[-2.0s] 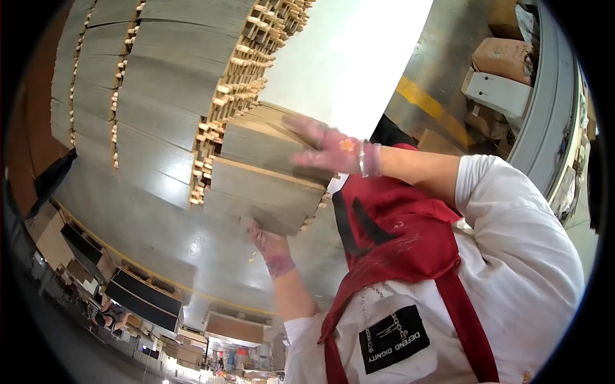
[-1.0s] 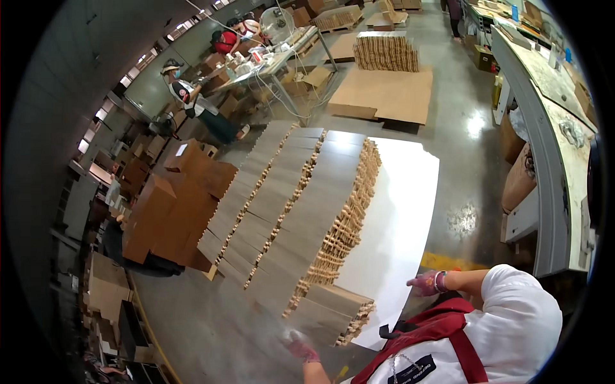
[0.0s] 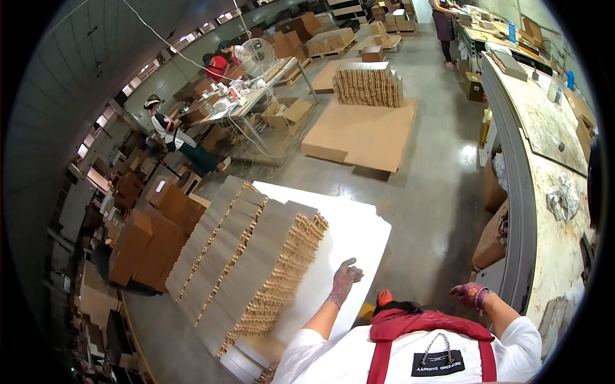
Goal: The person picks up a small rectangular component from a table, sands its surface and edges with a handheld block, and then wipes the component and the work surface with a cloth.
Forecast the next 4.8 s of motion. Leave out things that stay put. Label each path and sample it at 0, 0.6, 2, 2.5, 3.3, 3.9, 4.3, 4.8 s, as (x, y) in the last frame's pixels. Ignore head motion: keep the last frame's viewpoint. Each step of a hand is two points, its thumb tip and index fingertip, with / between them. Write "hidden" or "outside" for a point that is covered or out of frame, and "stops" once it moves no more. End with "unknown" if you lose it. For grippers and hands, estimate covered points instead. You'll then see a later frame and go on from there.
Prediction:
left hand: (355, 273)/(356, 263) (403, 212)/(405, 217) (392, 174)/(393, 176) (390, 174)/(391, 176) (400, 172)/(400, 175) (394, 181)/(392, 184) (400, 168)/(400, 169) (390, 172)/(390, 174)
right hand: (459, 300)/(452, 295) (479, 213)/(476, 206) (529, 162)/(533, 146) (529, 169)/(533, 148) (530, 162)/(532, 144) (531, 166)/(533, 146) (529, 166)/(533, 146) (520, 168)/(530, 152)

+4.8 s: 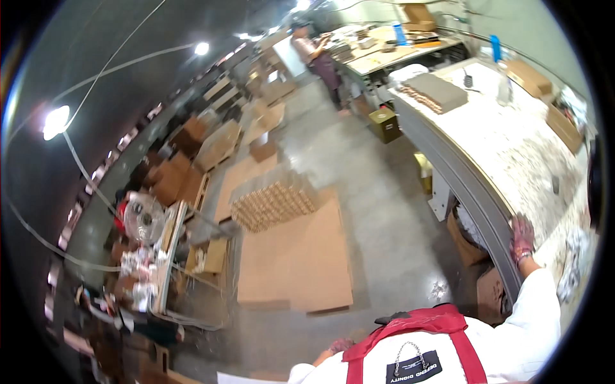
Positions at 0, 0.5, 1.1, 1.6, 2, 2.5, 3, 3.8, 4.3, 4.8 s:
bundle of gray doweled slats: (434, 93) (434, 93) (434, 93) (434, 93) (434, 93) (434, 93) (434, 93) (431, 107) (447, 123) (460, 120)
left hand: (351, 342)/(352, 340) (357, 338)/(358, 336) (381, 294)/(383, 294) (408, 219)/(409, 214) (394, 116)/(392, 113) (419, 101)/(421, 97) (394, 98)/(392, 91) (406, 95)/(399, 94) (413, 103)/(409, 96) (436, 96)/(430, 95)
right hand: (510, 246)/(517, 217) (509, 247)/(516, 218) (507, 248)/(512, 226) (506, 245)/(512, 224) (504, 199)/(510, 187) (481, 124)/(478, 119) (449, 82)/(449, 78) (424, 76)/(430, 80) (442, 91)/(440, 89) (448, 88)/(451, 89)

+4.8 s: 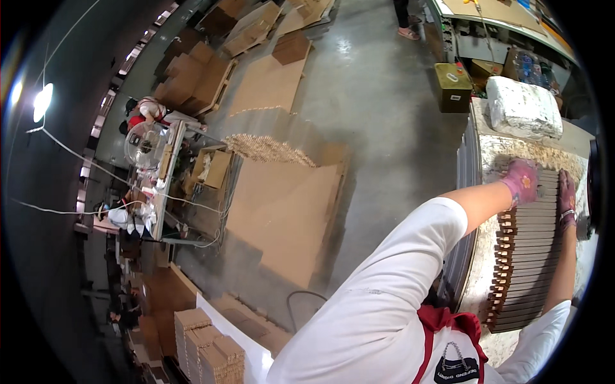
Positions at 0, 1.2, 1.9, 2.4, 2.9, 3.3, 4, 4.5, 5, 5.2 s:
bundle of gray doweled slats: (529, 248) (515, 228) (489, 349) outside hidden hidden hidden hidden hidden hidden
left hand: (536, 197)/(532, 174) (525, 160)/(525, 153) (523, 291)/(526, 275) unknown
right hand: (562, 174)/(563, 170) (497, 358)/(506, 353) outside/(442, 380) outside outside outside outside outside outside outside

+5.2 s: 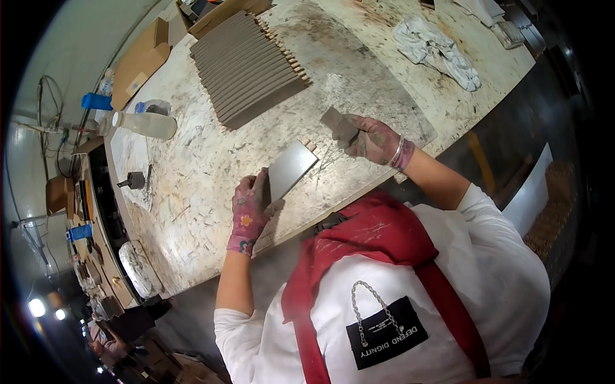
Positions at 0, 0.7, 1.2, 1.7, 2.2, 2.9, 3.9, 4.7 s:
single gray doweled slat: (287, 172) hidden hidden (277, 187) stops
small gray sanding block: (339, 125) (314, 154) (301, 164) (311, 154) (310, 143) (328, 159) (294, 201) (180, 207)
left hand: (277, 201)/(262, 171) (286, 167)/(289, 151) (284, 169)/(286, 155) (248, 229)/(245, 222) (271, 296)/(271, 296) (223, 293)/(225, 295) (237, 295)/(234, 293) (122, 194)/(119, 190)
right hand: (352, 116)/(336, 121) (331, 153)/(315, 150) (306, 160)/(297, 158) (318, 168)/(309, 130) (322, 143)/(308, 137) (331, 176)/(321, 148) (302, 200)/(285, 201) (170, 204)/(173, 209)

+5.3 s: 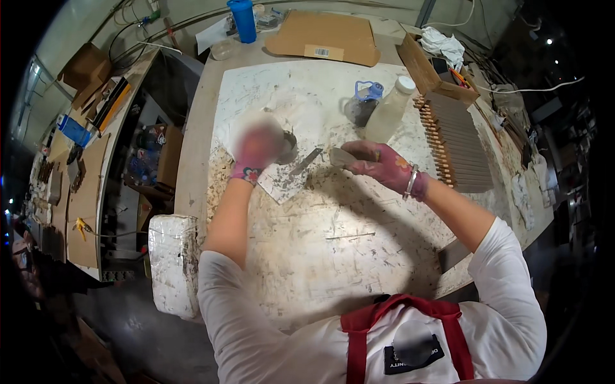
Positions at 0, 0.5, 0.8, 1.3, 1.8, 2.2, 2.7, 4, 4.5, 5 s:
small gray sanding block: (344, 158) hidden hidden hidden hidden (301, 144) (299, 145) (488, 236) (476, 229) (484, 251)
thin gray putty spatula: hidden hidden hidden (260, 131) (269, 149) (281, 146) (283, 147) hidden hidden hidden
left hand: (280, 138)/(275, 137) (253, 131)/(256, 131) (239, 127)/(248, 125) (242, 134)/(248, 139) (261, 159)/(267, 155) (271, 162)/(278, 157) (272, 162)/(276, 158) (445, 264)/(452, 235) (444, 265)/(454, 240) (444, 264)/(456, 243)
right hand: (350, 166)/(344, 152) (314, 139)/(305, 122) (301, 139)/(285, 123) (302, 130)/(298, 139) (306, 134)/(293, 139) (304, 134)/(291, 141) (304, 135)/(293, 141) (493, 239)/(486, 232) (478, 233)/(475, 226) (486, 255)/(481, 247)

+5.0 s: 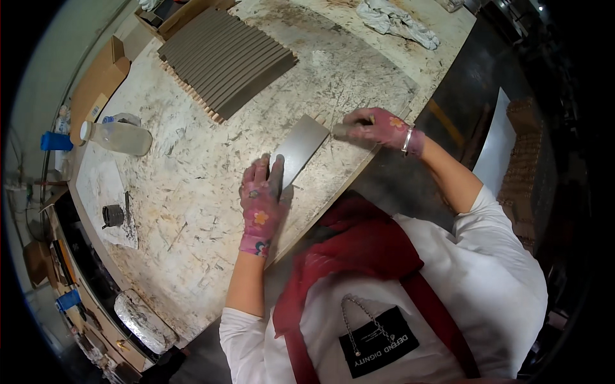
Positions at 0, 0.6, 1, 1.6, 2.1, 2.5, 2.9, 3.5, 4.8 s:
single gray doweled slat: (297, 154) (293, 152) (289, 158) (279, 167) stops
small gray sanding block: (346, 131) (247, 182) (324, 102) (286, 139) stops
left hand: (289, 189)/(281, 158) (312, 193)/(305, 188) (311, 193)/(302, 169) (238, 193)/(238, 185) (242, 188)/(238, 184) (236, 194)/(235, 186) (245, 193)/(244, 185) (205, 182)/(205, 177) (250, 194)/(249, 189)
right hand: (348, 136)/(344, 125) (254, 186)/(246, 175) (322, 109)/(315, 93) (290, 144)/(286, 127) (287, 144)/(284, 130) stops

